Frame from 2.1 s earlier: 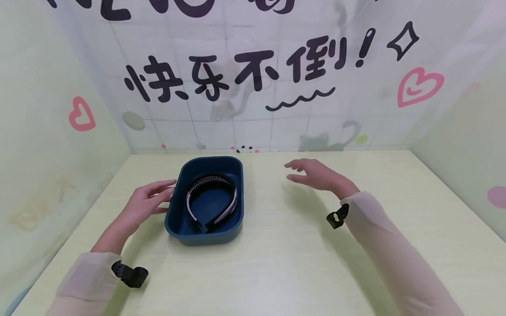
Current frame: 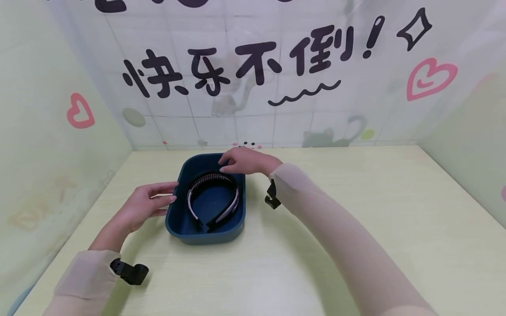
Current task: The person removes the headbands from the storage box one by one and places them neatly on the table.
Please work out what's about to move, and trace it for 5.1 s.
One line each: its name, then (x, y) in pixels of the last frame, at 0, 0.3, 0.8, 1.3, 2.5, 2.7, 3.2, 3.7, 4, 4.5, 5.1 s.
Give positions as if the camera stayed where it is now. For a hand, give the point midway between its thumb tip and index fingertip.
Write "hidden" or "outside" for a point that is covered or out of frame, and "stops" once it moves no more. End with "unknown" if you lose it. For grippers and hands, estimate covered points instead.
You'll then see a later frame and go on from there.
black toothed headband: (213, 200) (213, 200) (213, 200) (213, 200) (213, 197) (214, 196) (217, 191) (230, 186) (238, 183) (256, 179) (274, 177)
right hand: (211, 168) (206, 168) (200, 168) (200, 172) (202, 169) (203, 167) (206, 160) (218, 158) (226, 156) (243, 152) (260, 152)

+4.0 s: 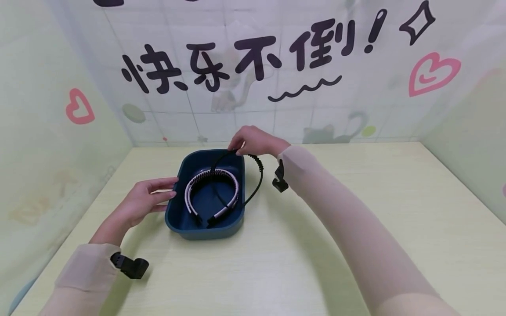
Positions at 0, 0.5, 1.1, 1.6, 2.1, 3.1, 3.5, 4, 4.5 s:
black toothed headband: (237, 179) (255, 175) (273, 173) (273, 177) (270, 179) (275, 182) stops
right hand: (225, 152) (242, 148) (260, 148) (260, 153) (257, 156) (262, 162) stops

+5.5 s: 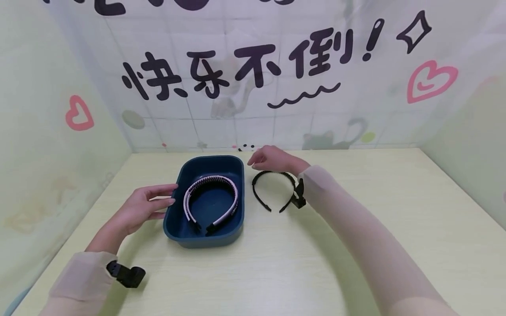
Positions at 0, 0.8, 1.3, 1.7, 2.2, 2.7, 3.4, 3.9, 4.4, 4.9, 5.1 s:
right hand: (242, 166) (227, 169) (210, 175) (197, 174) (195, 172) (199, 173) (200, 179) (204, 174) (200, 171) (204, 167) (205, 167)

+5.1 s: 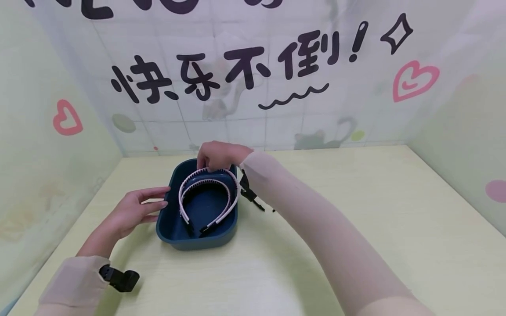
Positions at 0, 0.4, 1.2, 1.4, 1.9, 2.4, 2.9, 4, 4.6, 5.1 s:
pale lilac toothed headband: (209, 198) (211, 202) (231, 199) (240, 197) (261, 196) (279, 195) (291, 193) (313, 188) stops
right hand: (197, 168) (197, 171) (213, 171) (222, 169) (241, 169) (260, 170) (274, 169) (295, 165) (294, 167) (293, 170)

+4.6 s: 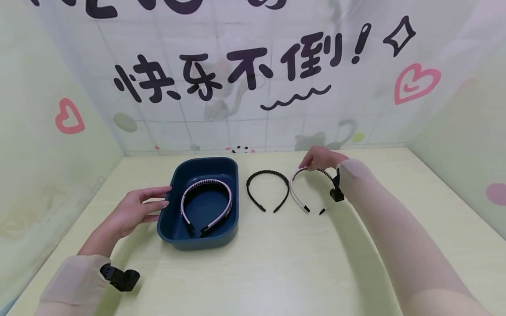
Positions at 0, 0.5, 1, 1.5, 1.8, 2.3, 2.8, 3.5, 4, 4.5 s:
right hand: (296, 168) (294, 171) (293, 172) (293, 172) (294, 172) (294, 167) (284, 166) (258, 172) (240, 174) (222, 171)

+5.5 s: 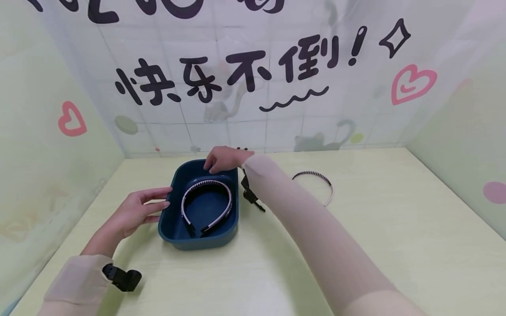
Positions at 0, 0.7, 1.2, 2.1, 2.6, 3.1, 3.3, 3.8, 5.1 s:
pale lilac toothed headband: (206, 206) (206, 206) (206, 208) (207, 205) (208, 201) (207, 194) (209, 191) (225, 188) (277, 181)
right hand: (200, 170) (195, 180) (198, 183) (199, 177) (200, 173) (199, 163) (203, 161) (218, 159) (269, 153)

